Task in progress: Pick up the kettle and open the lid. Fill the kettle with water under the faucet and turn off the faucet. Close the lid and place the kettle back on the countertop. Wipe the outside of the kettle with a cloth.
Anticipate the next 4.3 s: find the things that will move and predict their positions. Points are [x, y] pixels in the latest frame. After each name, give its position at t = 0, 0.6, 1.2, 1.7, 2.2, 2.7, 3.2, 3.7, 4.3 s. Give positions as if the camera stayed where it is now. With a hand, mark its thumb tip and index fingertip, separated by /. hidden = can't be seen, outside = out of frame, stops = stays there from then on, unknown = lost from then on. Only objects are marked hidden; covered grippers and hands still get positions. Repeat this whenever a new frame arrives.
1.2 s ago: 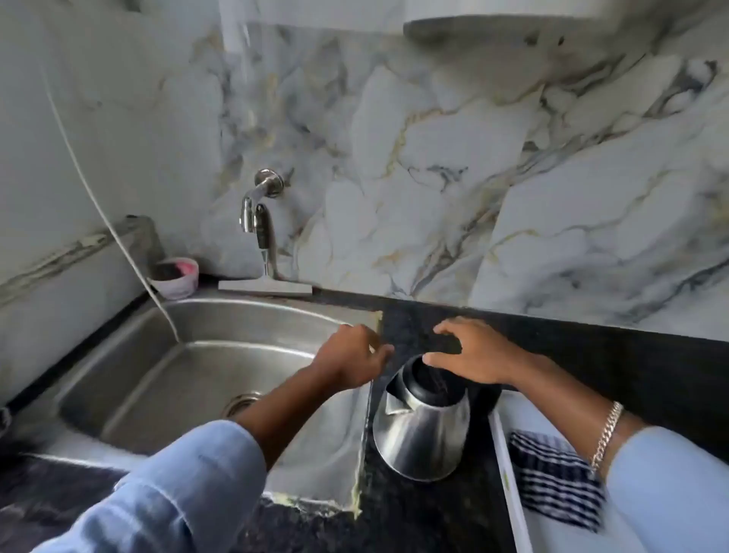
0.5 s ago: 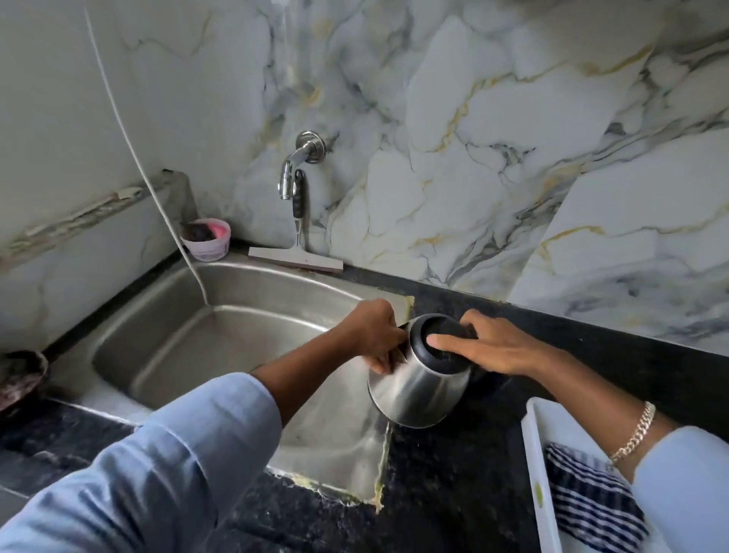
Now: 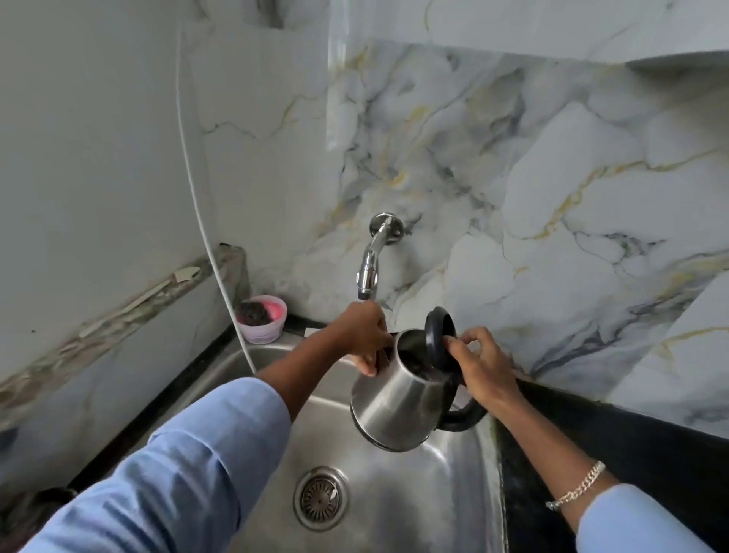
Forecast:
steel kettle with black lid and handle: [403, 392] [369, 348] [363, 337] [369, 338] [398, 381] [523, 532] outside outside outside
left hand: [387, 339]/[381, 344] [352, 282]/[357, 286] [348, 271]/[364, 272] [370, 276]/[360, 281] [396, 297]/[393, 321] [512, 464]/[488, 460] outside outside/[639, 550] outside
right hand: [444, 337]/[456, 349] [421, 304]/[422, 324] [416, 294]/[417, 315] [427, 297]/[425, 318] [457, 326]/[467, 368] [583, 444]/[636, 500] outside outside outside

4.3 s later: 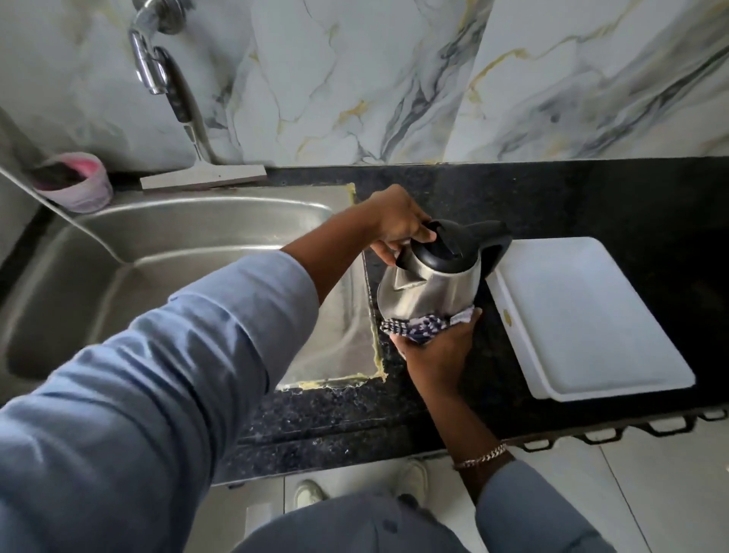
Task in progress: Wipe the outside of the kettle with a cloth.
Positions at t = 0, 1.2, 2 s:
navy and white checked cloth: [425, 326] [439, 327] [581, 309]
left hand: [432, 239]/[434, 230] [419, 240]/[416, 232] [556, 310]/[545, 314]
right hand: [386, 337]/[470, 314] [402, 347]/[463, 309] [563, 316]/[558, 304]

